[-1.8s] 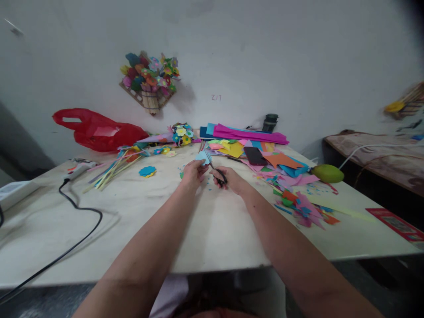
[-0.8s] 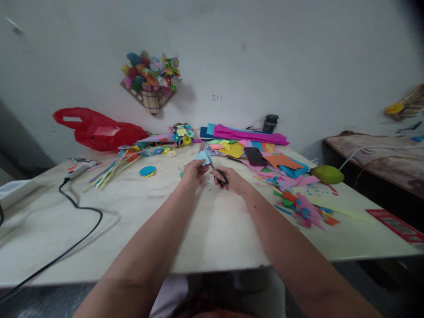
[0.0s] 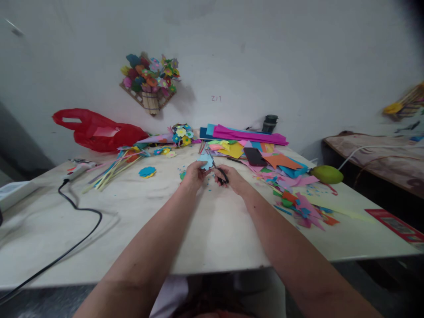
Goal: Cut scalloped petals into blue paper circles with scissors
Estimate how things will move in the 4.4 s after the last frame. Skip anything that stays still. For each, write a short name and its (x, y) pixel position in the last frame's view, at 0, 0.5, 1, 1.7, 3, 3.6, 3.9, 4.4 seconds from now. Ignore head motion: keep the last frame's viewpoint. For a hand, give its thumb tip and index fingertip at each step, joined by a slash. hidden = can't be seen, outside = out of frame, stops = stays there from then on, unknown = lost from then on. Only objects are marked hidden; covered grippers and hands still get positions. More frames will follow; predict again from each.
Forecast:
black-handled scissors: (217, 170) (218, 168) (219, 169) (219, 169) (221, 168) (224, 165) (226, 165) (229, 164)
pale blue paper flower: (207, 161) (209, 161) (211, 161) (211, 161) (208, 165) (215, 172) (215, 170) (216, 167)
left hand: (207, 162)/(204, 159) (209, 163)/(207, 160) (211, 163)/(207, 163) (211, 163)/(206, 163) (208, 166)/(203, 164) (218, 173)/(213, 171) (219, 172)/(214, 169) (220, 167)/(213, 166)
right hand: (211, 171)/(214, 174) (212, 169)/(215, 173) (212, 169)/(215, 172) (211, 169)/(215, 172) (213, 169)/(216, 168) (214, 167)/(220, 163) (216, 166)/(221, 162) (217, 162)/(224, 161)

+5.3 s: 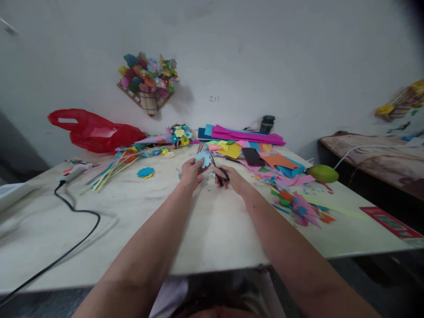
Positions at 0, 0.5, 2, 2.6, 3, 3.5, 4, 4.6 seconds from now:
black-handled scissors: (217, 169) (218, 170) (218, 171) (214, 175) stops
pale blue paper flower: (203, 159) (204, 160) (204, 161) (203, 159) (212, 163) (227, 162) (226, 174) hidden
bright blue paper flower: hidden hidden hidden hidden (208, 171) (211, 171) (207, 164) (204, 162)
left hand: (207, 156)/(204, 159) (210, 157)/(206, 160) (209, 158)/(205, 160) (208, 156)/(204, 161) (214, 162)/(207, 167) (217, 165)/(213, 170) (209, 164)/(209, 164) (207, 161)/(203, 163)
right hand: (211, 169)/(215, 175) (213, 170)/(216, 175) (212, 169)/(215, 175) (214, 179)/(217, 175) (218, 160)/(219, 171) (229, 160)/(231, 167) (225, 169)/(228, 165) (220, 180)/(216, 177)

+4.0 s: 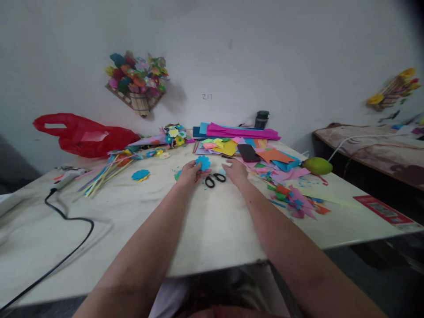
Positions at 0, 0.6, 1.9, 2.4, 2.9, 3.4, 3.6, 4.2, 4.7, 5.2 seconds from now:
bright blue paper flower: (203, 163) (199, 161) stops
left hand: (205, 163)/(204, 162) (202, 160)/(198, 162) (198, 156)/(194, 157) (197, 155)/(196, 157) (200, 158)/(198, 155) stops
right hand: (221, 167)/(224, 163) (216, 178)/(212, 175) (204, 169)/(207, 173) stops

